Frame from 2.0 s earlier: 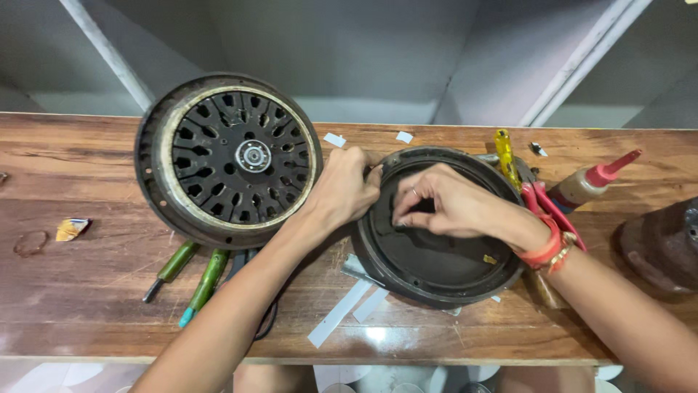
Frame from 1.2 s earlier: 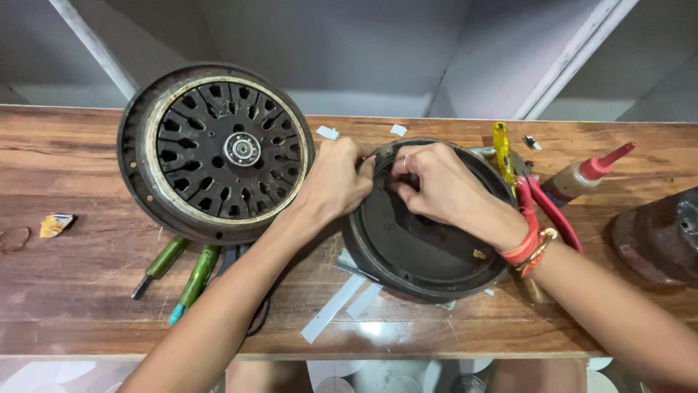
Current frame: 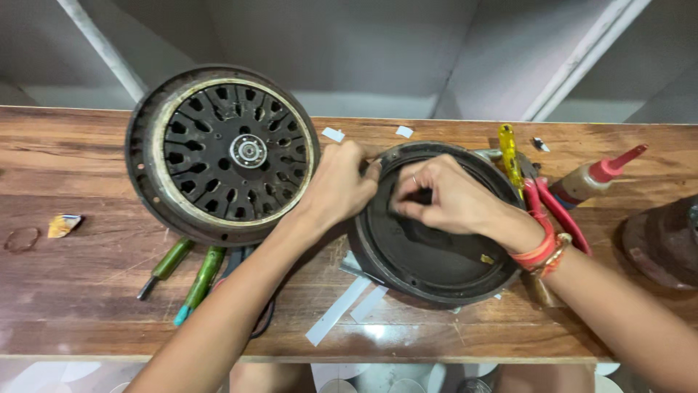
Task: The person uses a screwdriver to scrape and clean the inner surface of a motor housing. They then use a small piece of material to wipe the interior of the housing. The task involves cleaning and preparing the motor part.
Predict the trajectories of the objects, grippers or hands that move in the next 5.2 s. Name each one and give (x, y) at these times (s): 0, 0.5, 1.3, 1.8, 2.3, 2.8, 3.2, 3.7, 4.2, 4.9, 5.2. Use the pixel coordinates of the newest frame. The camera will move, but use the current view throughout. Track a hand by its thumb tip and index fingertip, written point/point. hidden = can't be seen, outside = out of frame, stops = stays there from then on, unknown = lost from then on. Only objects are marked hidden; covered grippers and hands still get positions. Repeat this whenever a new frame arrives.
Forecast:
small dark piece of sandpaper: (386, 210) (387, 214) (426, 172) (437, 194) (422, 173) (442, 194) (438, 192) (419, 169) (436, 197) (432, 195) (432, 190)
left hand: (374, 166)/(381, 154) (382, 168)/(382, 158) (381, 167)/(379, 155) (381, 167)/(379, 157) (378, 167)/(377, 159) (372, 163)/(365, 150) (370, 162)/(362, 152) (369, 164)/(369, 155) (370, 164)/(365, 153) (373, 162)/(369, 153) (373, 164)/(370, 156)
right hand: (405, 211)/(400, 205) (408, 215)/(402, 209) (443, 180)/(429, 169) (467, 207)/(449, 196) (450, 190)/(433, 181) (460, 203)/(446, 198) (463, 199)/(446, 195) (444, 187)/(434, 181) (459, 204)/(446, 198) stops

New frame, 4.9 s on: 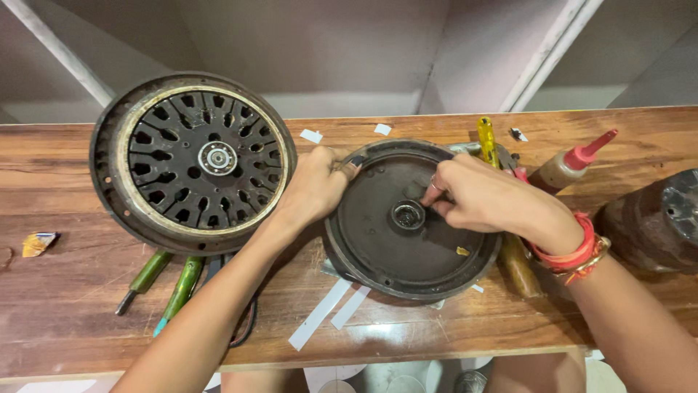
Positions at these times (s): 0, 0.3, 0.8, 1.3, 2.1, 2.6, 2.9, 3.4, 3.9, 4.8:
small dark piece of sandpaper: (416, 194) (415, 189) (399, 176) (400, 175) (398, 191) (390, 171) (393, 169) (392, 180) (397, 178) (394, 189)
right hand: (443, 203)/(429, 196) (439, 202)/(424, 196) (431, 191)/(411, 185) (434, 193)/(413, 188) (430, 198)/(408, 194) (424, 187)/(407, 177) (424, 187)/(405, 179) (424, 195)/(406, 187) (429, 191)/(408, 182) (425, 194)/(408, 189)

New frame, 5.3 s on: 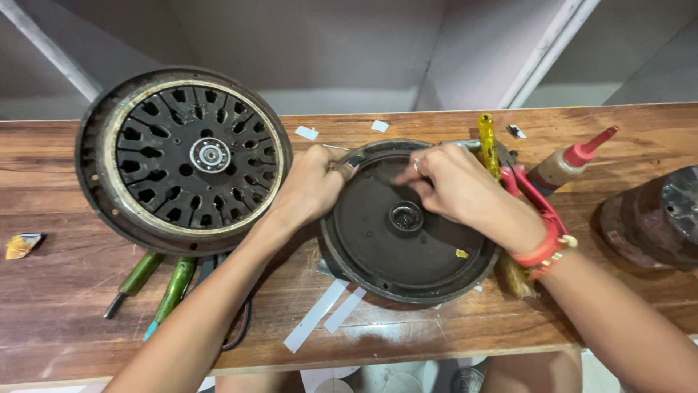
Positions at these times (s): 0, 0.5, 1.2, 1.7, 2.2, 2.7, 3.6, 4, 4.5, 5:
small dark piece of sandpaper: (388, 175) (391, 184) (386, 182) (384, 179) (384, 174) (394, 194) (386, 173) (385, 175) (398, 193) (392, 182)
right hand: (420, 189)/(401, 182) (420, 194)/(403, 190) (415, 195)/(398, 191) (411, 193)/(396, 186) (412, 190)/(398, 184) (424, 200)/(409, 197) (413, 188)/(399, 180) (410, 188)/(396, 182) (426, 201)/(411, 197) (417, 194)/(401, 187)

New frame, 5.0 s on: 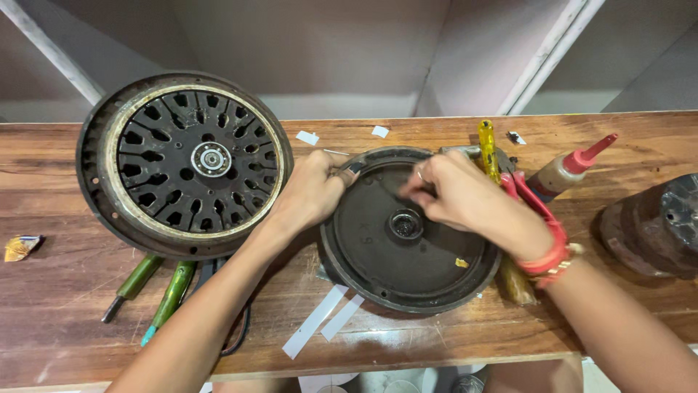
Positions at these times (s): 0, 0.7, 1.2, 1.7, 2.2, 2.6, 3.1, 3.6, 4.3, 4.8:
small dark piece of sandpaper: (394, 186) (407, 199) (395, 179) (484, 149) (449, 147) (429, 134) (391, 185) (380, 191) (376, 192) (364, 231)
left hand: (351, 174)/(354, 162) (352, 171)/(355, 163) (350, 172)/(355, 163) (361, 169)/(351, 150) (356, 189)/(347, 152) (352, 174)/(344, 172) stops
right hand: (418, 198)/(402, 190) (427, 203)/(412, 198) (419, 197)/(405, 189) (457, 157)/(431, 149) (448, 162)/(441, 120) (433, 158)/(422, 142) (402, 197)/(398, 191) (398, 204)/(400, 205) (397, 201)/(384, 192) (380, 229)/(376, 224)

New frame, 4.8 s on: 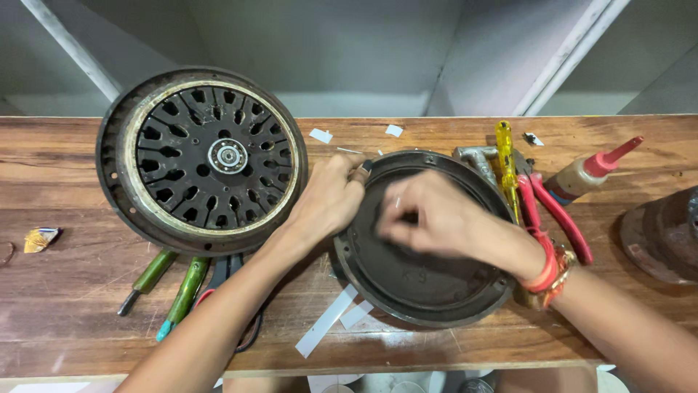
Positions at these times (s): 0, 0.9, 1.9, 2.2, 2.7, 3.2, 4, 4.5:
small dark piece of sandpaper: (376, 229) (393, 193) (385, 198) (388, 207) (379, 226) (377, 232) (390, 194) (369, 234)
right hand: (392, 228)/(389, 223) (404, 205)/(401, 200) (394, 212)/(393, 206) (395, 211)/(396, 206) (389, 229)/(390, 223) (392, 233)/(394, 227) (403, 212)/(401, 207) (387, 241)/(387, 232)

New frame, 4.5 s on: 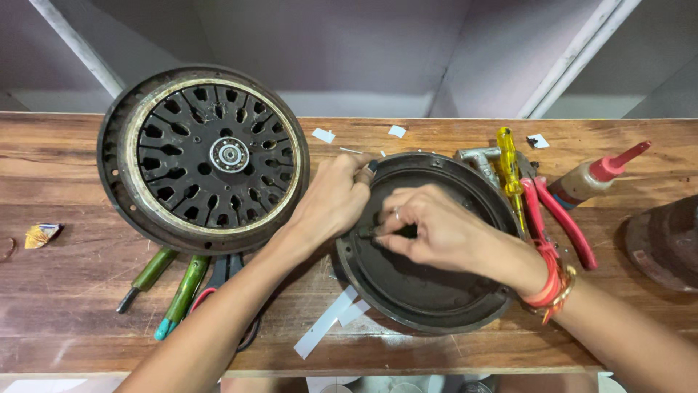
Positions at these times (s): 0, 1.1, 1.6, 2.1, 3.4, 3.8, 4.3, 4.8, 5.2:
small dark piece of sandpaper: (371, 233) (381, 224) (390, 216) (373, 234) (387, 220) (372, 225) (394, 203) (388, 214) (389, 216)
right hand: (389, 240)/(389, 231) (395, 222)/(396, 217) (396, 224)/(394, 217) (389, 235)/(395, 229) (393, 223)/(395, 215) (390, 227)/(388, 221) (400, 206)/(401, 200) (395, 222)/(392, 214) (393, 224)/(394, 219)

